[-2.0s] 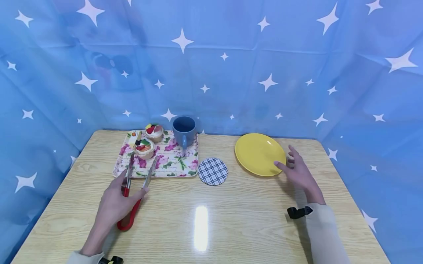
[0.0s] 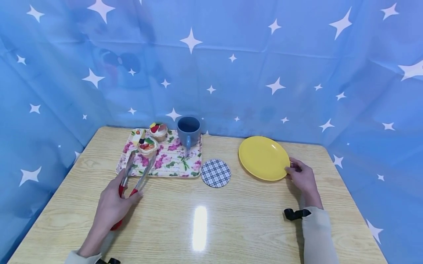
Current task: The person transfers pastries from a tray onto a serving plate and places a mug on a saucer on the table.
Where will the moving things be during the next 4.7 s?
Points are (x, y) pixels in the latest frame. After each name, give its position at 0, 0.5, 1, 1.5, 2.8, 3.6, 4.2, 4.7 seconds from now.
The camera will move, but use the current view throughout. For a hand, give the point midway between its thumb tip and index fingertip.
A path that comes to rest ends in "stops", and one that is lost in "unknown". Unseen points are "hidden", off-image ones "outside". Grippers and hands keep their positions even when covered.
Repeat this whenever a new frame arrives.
metal tongs with red handles: (133, 183) (128, 179) (127, 176) (129, 171) (135, 166) (135, 165) (140, 163) (145, 162)
cream tart with dark berry, mixed fruit and green leaf: (147, 147) (147, 147) (147, 147) (147, 147) (147, 146) (149, 144) (155, 141) (162, 139)
left hand: (137, 180) (131, 178) (132, 173) (134, 170) (140, 168) (141, 168) (146, 165) (152, 163)

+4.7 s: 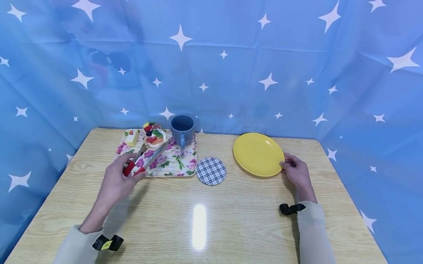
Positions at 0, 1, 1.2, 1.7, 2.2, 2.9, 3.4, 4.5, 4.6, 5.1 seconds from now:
metal tongs with red handles: (139, 163) (158, 154) (162, 154) (174, 150) (186, 150) (202, 150) (209, 149) (226, 146) (227, 146) (233, 146)
cream tart with dark berry, mixed fruit and green leaf: (155, 139) (175, 132) (179, 132) (192, 129) (204, 131) (217, 133) (225, 134) (239, 134) (241, 134) (246, 135)
left hand: (145, 164) (165, 156) (169, 156) (181, 151) (193, 152) (207, 152) (215, 151) (230, 149) (231, 149) (236, 149)

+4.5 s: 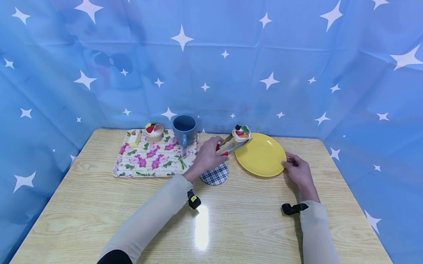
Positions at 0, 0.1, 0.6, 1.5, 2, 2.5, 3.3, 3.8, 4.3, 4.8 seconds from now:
metal tongs with red handles: (228, 146) (229, 146) (235, 146) (242, 146) (242, 147) (242, 148) (240, 150) (238, 150) (233, 150) (228, 150)
cream tart with dark berry, mixed fruit and green leaf: (241, 133) (243, 133) (248, 135) (254, 137) (254, 138) stops
left hand: (232, 149) (233, 148) (238, 149) (244, 149) (245, 150) (244, 150) (242, 152) (241, 153) (236, 153) (233, 152)

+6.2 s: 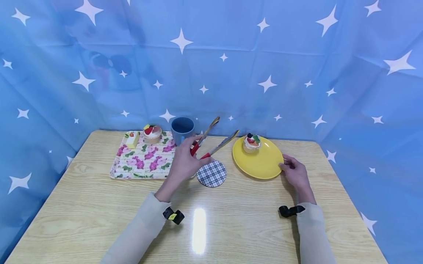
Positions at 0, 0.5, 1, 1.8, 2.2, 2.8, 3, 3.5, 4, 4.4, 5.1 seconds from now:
metal tongs with red handles: (206, 147) (196, 143) (181, 140) (161, 134) (153, 135) (146, 136) (145, 137) (143, 140) (143, 141) stops
left hand: (212, 147) (202, 143) (188, 140) (166, 135) (159, 135) (151, 136) (149, 138) (148, 141) (146, 143) (146, 144) (146, 147)

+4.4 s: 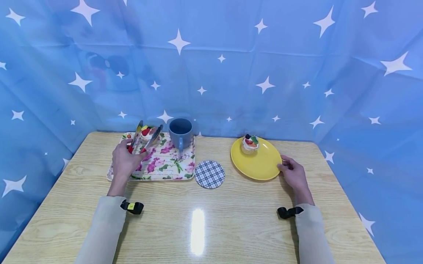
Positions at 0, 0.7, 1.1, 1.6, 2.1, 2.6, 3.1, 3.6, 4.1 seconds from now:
cream tart with strawberry and yellow fruit: (149, 133) (149, 133) (149, 133) (149, 134) (149, 134) (149, 133) (148, 129) (150, 125) (154, 122)

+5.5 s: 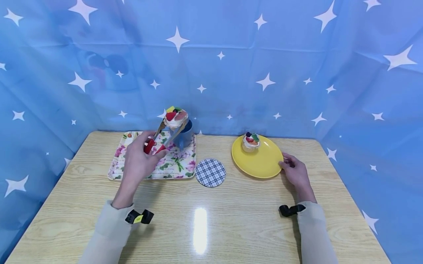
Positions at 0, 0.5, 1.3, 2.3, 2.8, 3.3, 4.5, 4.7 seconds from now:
metal tongs with red handles: (161, 140) (174, 146) (191, 153) (214, 154) (224, 156) (234, 156) (251, 158) (251, 158)
cream tart with strawberry and yellow fruit: (176, 118) (191, 125) (210, 135) (232, 140) (243, 142) (252, 144) (268, 148) (268, 148)
left hand: (167, 142) (180, 148) (198, 156) (219, 158) (230, 159) (239, 158) (256, 160) (256, 160)

